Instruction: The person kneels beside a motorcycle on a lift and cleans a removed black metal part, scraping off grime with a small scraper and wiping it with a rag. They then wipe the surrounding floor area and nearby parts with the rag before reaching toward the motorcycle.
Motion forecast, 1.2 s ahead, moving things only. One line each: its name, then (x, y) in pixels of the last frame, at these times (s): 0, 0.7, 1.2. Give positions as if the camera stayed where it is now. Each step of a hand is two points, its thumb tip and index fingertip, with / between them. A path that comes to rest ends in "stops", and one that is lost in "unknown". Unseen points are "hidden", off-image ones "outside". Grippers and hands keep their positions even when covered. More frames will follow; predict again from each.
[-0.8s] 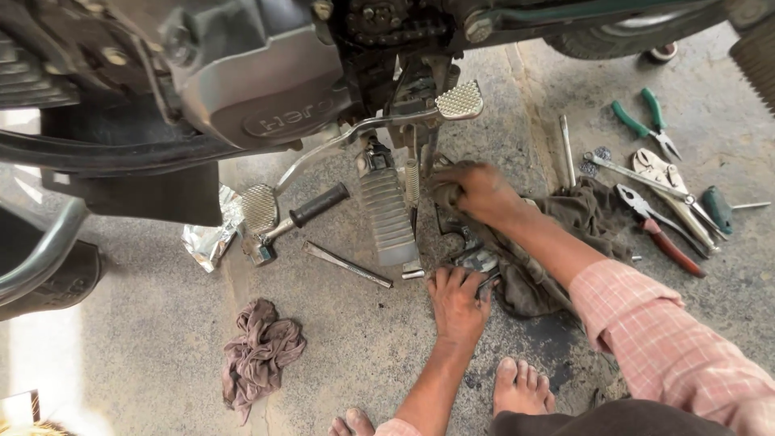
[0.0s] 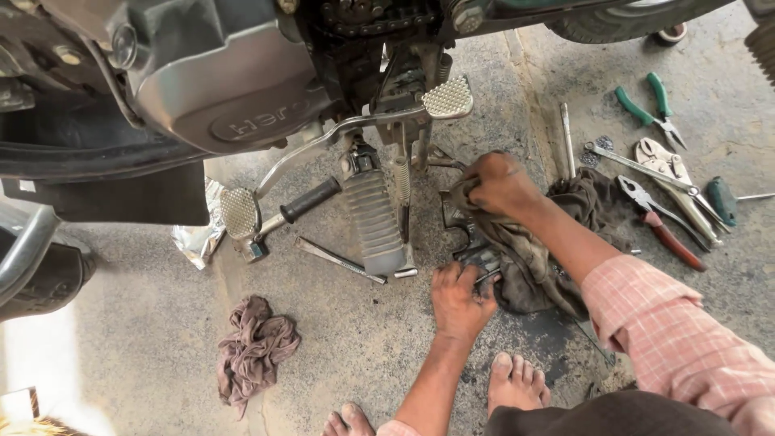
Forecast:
dark olive-grey rag: (533, 248) (575, 263) (652, 264)
left hand: (490, 279)/(478, 275) (510, 331)/(524, 310) (505, 282)/(483, 249)
right hand: (477, 190)/(466, 180) (597, 243)/(574, 194) outside/(762, 162)

